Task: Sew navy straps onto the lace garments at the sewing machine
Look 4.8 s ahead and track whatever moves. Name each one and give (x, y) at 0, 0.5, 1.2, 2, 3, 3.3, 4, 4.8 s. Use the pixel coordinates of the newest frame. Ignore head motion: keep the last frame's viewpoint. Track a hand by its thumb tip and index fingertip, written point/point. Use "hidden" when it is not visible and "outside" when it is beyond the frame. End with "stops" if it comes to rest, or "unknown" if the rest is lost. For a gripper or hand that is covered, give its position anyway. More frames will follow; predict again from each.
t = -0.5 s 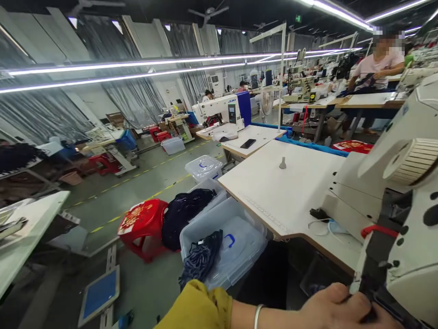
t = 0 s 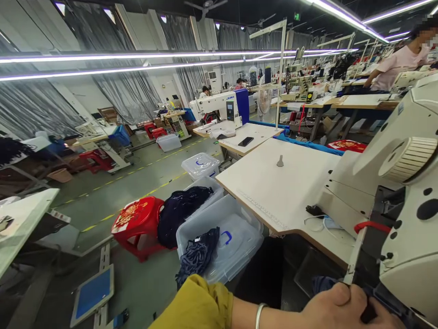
navy lace bra with straps: (356, 297) outside (372, 301) (369, 297) (365, 293) (362, 293) (368, 295) (368, 290)
left hand: outside/(396, 318) (331, 300)/(352, 284) (335, 288)/(367, 289) (357, 311)/(382, 315) (359, 313)/(387, 314) (360, 314)/(387, 313) (352, 302)/(376, 300) unknown

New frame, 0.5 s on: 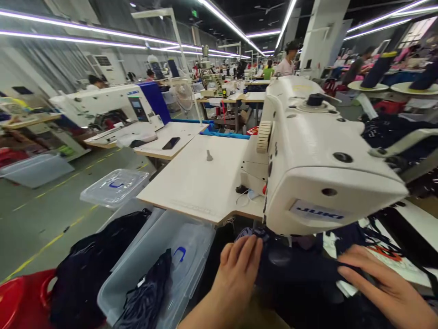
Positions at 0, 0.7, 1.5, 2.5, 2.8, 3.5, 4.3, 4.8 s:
navy lace bra with straps: (284, 263) (275, 244) (274, 242) (273, 240) (271, 241) (273, 242) (272, 238) (335, 297)
left hand: (253, 264)/(262, 241) (256, 251)/(271, 238) (269, 258)/(281, 249) (271, 258)/(283, 247) (271, 258)/(282, 246) (265, 254)/(277, 242) unknown
right hand: (343, 278)/(338, 271) (289, 239)/(286, 234) (290, 240)/(281, 242) (290, 237)/(282, 239) (290, 237)/(284, 243) (288, 236)/(278, 235) (294, 231)/(291, 232) outside/(420, 282)

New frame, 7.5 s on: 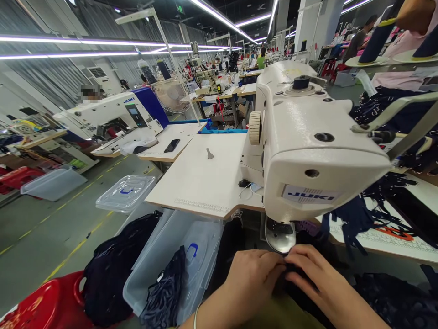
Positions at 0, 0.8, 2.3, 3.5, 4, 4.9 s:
navy lace bra with straps: (293, 279) (280, 269) (295, 281) (294, 276) (277, 235) (280, 230)
left hand: (281, 267)/(284, 269) (283, 269)/(281, 272) (289, 272)/(288, 279) (294, 264)/(288, 258) (290, 265)/(293, 247) (293, 250)/(287, 229)
right hand: (291, 272)/(284, 265) (287, 266)/(281, 266) (295, 271)/(293, 264) (297, 252)/(294, 252) (287, 231)/(288, 222) (286, 207)/(282, 210)

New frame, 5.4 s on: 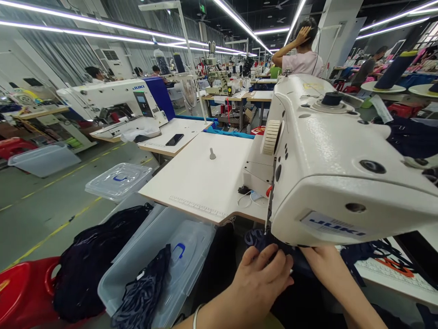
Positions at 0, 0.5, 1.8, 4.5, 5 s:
navy lace bra with straps: (282, 251) (283, 259) (282, 250) (204, 252) (204, 252)
navy lace bra with straps: hidden hidden hidden outside (300, 295)
left hand: (288, 276)/(292, 259) (279, 279)/(292, 270) (289, 272)/(289, 246) (301, 317)/outside (252, 244)/(252, 245)
right hand: (294, 234)/(286, 233) (292, 256)/(297, 265) (289, 229)/(288, 234) outside (311, 317)/(311, 293)

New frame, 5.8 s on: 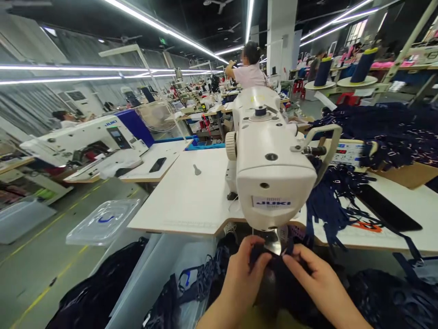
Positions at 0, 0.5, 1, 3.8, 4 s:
navy lace bra with straps: (282, 279) (283, 273) (287, 275) (280, 270) (283, 271)
left hand: (266, 256)/(263, 245) (271, 264)/(271, 250) (268, 262)/(270, 242) (270, 276)/(277, 253) (270, 277)/(272, 249)
right hand: (283, 257)/(286, 264) (283, 238)/(283, 238) (277, 235)/(276, 242) (278, 239)/(277, 235) (279, 232)/(278, 227)

